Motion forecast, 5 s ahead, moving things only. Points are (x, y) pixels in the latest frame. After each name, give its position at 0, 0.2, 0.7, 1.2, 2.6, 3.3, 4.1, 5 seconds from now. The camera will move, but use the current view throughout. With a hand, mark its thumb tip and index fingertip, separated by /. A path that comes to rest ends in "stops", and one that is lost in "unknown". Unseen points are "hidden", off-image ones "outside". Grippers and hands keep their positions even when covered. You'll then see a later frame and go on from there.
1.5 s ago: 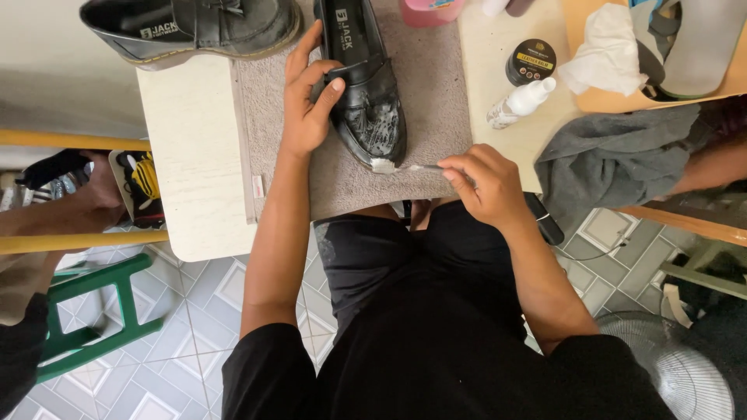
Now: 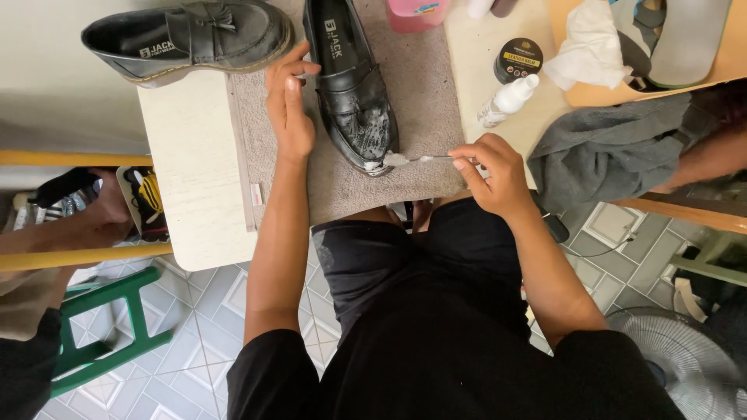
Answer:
black leather tassel loafer: (350, 84) (351, 82) (351, 82) (349, 84) (344, 96) stops
clear-handled toothbrush: (430, 159) (427, 162) (428, 157) (430, 160) (391, 170) (387, 155) (383, 169) (383, 175)
left hand: (288, 80)/(318, 70) (295, 81)/(322, 70) (316, 84)/(334, 77) (323, 95)/(328, 91) (322, 104)/(317, 97) (318, 103)/(311, 97) (313, 102)/(305, 99) (319, 104)/(310, 99)
right hand: (454, 162)/(449, 159) (451, 163)/(446, 159) (453, 161)/(446, 157) (454, 163)/(448, 159) (405, 160)/(413, 156) (401, 151)/(433, 141) (392, 164)/(399, 165) (392, 164)/(399, 163)

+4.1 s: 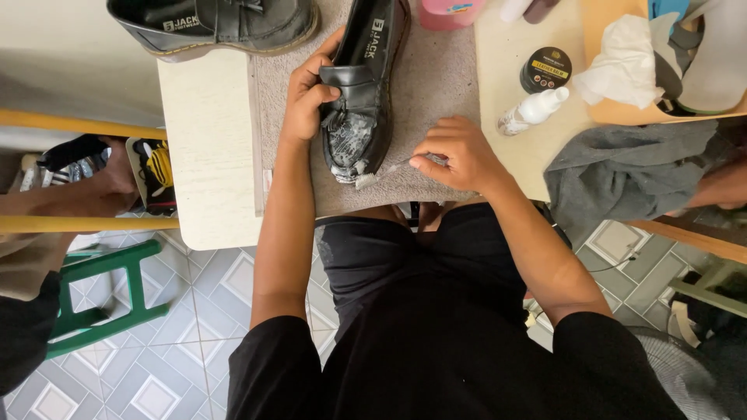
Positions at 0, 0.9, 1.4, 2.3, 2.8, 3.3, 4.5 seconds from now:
clear-handled toothbrush: (399, 166) (400, 172) (398, 152) (413, 127) hidden hidden (382, 162)
left hand: (336, 91)/(328, 88) (342, 93)/(333, 88) (336, 89)/(328, 87) (326, 87)/(320, 85) (318, 81)/(313, 82) (321, 71)/(322, 78) (325, 67)/(316, 79)
right hand: (409, 162)/(416, 163) (410, 162)/(416, 161) (416, 147)/(426, 153) (436, 146)/(433, 147) unknown

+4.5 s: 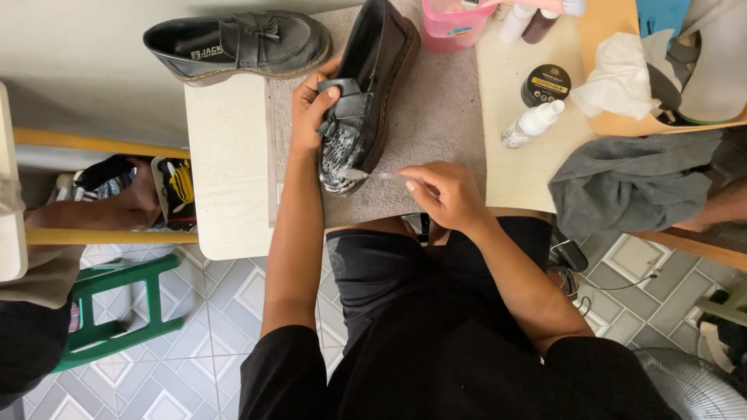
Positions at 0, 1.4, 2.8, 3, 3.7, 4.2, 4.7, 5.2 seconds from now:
clear-handled toothbrush: (389, 176) (399, 164) (403, 148) (405, 147) (394, 151) (388, 166) (389, 165) (403, 138)
left hand: (335, 89)/(327, 100) (333, 84)/(328, 96) (331, 82)/(325, 96) (331, 82)/(327, 95) (331, 82)/(328, 94) (334, 83)/(341, 80) (337, 83)/(339, 89) (336, 84)/(338, 90)

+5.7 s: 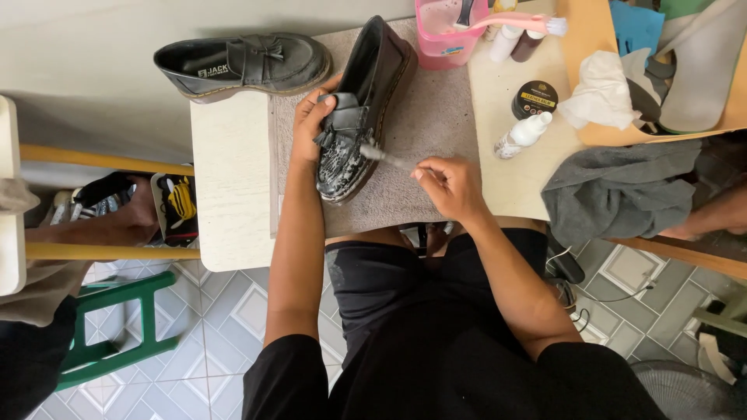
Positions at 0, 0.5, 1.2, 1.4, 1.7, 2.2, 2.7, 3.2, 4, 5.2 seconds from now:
clear-handled toothbrush: (402, 163) (401, 171) (401, 163) (397, 169) (399, 169) (389, 187) (389, 187) (402, 157) hidden (385, 163)
right hand: (418, 167)/(413, 174) (414, 176)/(410, 183) (410, 180)/(410, 187) (407, 183)/(407, 189) (409, 180)/(407, 186) (403, 186)/(400, 189) (404, 187)/(401, 192) (414, 169)/(408, 174) unknown

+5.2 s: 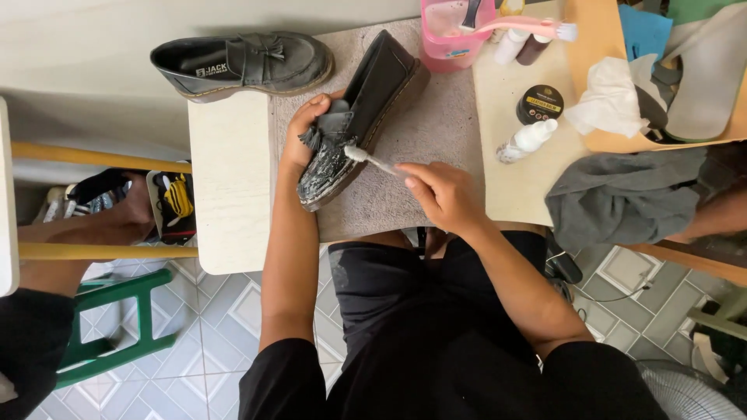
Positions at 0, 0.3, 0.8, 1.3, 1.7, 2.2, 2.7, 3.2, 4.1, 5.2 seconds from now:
clear-handled toothbrush: (386, 168) (401, 144) (405, 140) (402, 135) (396, 156) (382, 158) (379, 156) (383, 143) (404, 137) hidden
right hand: (413, 171)/(401, 162) (415, 166)/(404, 157) (415, 162)/(406, 156) (410, 158)/(401, 158) (412, 162)/(404, 160) (400, 155)/(396, 156) (399, 154)/(395, 154) (403, 142)/(396, 145) (423, 145)/(419, 148) (505, 143)/(579, 116)

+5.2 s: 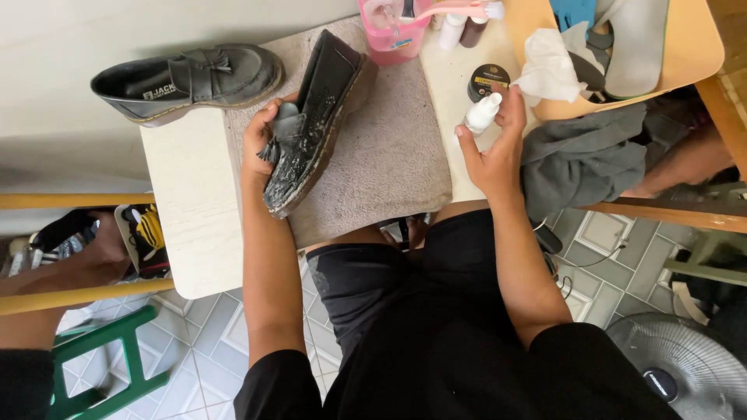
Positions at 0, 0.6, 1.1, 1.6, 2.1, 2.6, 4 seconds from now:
clear-handled toothbrush: hidden hidden hidden hidden (394, 26) (400, 34) (351, 128)
small white spray bottle: (481, 114) (348, 135) (463, 81) (471, 79) (481, 78) stops
left hand: (277, 104)/(288, 115) (276, 106)/(291, 115) (271, 98)/(298, 90) (270, 97)/(296, 92) (273, 98)/(300, 90) (271, 99)/(298, 90) (266, 89)/(293, 94)
right hand: (460, 123)/(524, 87) (352, 147)/(323, 113) (440, 93)/(464, 41) (408, 45)/outside (408, 22)/(400, 14) (417, 56)/(405, 41) (379, 138)/(365, 131)

